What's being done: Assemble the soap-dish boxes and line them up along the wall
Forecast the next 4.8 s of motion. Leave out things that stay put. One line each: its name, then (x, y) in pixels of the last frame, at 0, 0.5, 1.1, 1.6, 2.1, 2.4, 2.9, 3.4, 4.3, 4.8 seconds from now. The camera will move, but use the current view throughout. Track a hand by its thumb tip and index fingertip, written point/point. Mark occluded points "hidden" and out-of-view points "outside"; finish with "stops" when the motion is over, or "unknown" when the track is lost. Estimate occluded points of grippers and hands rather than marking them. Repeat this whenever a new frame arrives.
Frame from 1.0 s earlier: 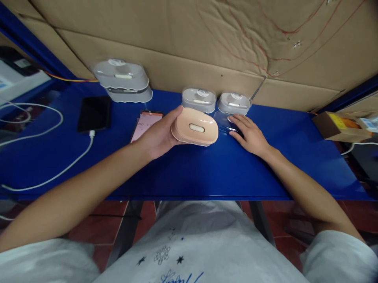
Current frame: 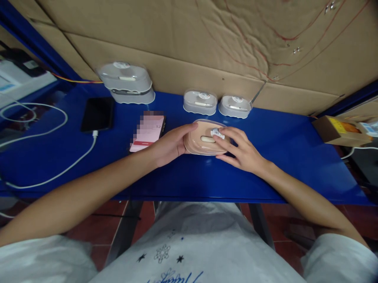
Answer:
peach oval soap dish: (205, 138) (203, 139) (206, 143) (204, 143) (201, 141) (197, 143) (201, 134) (194, 128) (186, 124) (186, 124)
clear oval lid with sticker: (211, 136) (208, 135) (209, 142) (208, 141) (204, 140) (199, 140) (202, 130) (194, 124) (187, 121) (187, 121)
clear oval lid with sticker: (236, 102) (236, 102) (236, 102) (236, 102) (236, 102) (236, 102) (236, 102) (240, 116) (223, 152) (231, 128)
grey soap dish tray: (235, 108) (235, 108) (235, 108) (235, 108) (235, 108) (235, 108) (235, 108) (239, 120) (223, 162) (223, 158)
cream soap dish base: (234, 114) (234, 114) (234, 114) (234, 114) (234, 114) (234, 114) (234, 114) (237, 127) (222, 170) (222, 168)
left hand: (200, 124)/(210, 127) (197, 122)/(204, 119) (199, 122)/(209, 128) (200, 123)/(206, 128) (196, 129)/(200, 126) (191, 128)/(197, 127) (196, 129)/(200, 115) (189, 135)/(196, 123) (208, 170)/(217, 142) (208, 165)/(210, 157)
right hand: (218, 159)/(215, 138) (215, 159)/(213, 137) (215, 163)/(205, 148) (215, 164)/(207, 144) (214, 161)/(212, 142) (215, 161)/(208, 142) (230, 134)/(233, 110) (236, 127)/(242, 110) (231, 166)/(222, 147) (234, 139)/(228, 132)

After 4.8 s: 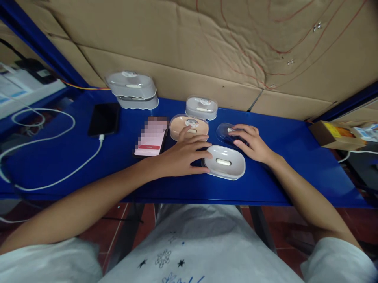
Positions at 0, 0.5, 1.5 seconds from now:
grey soap dish tray: (224, 161) (216, 167) (242, 117)
cream soap dish base: (224, 171) (215, 175) (218, 169)
left hand: (209, 168)/(211, 160) (208, 186)/(220, 159) (207, 181)/(221, 158)
right hand: (234, 143)/(228, 137) (217, 191)/(213, 172) (247, 129)/(242, 121)

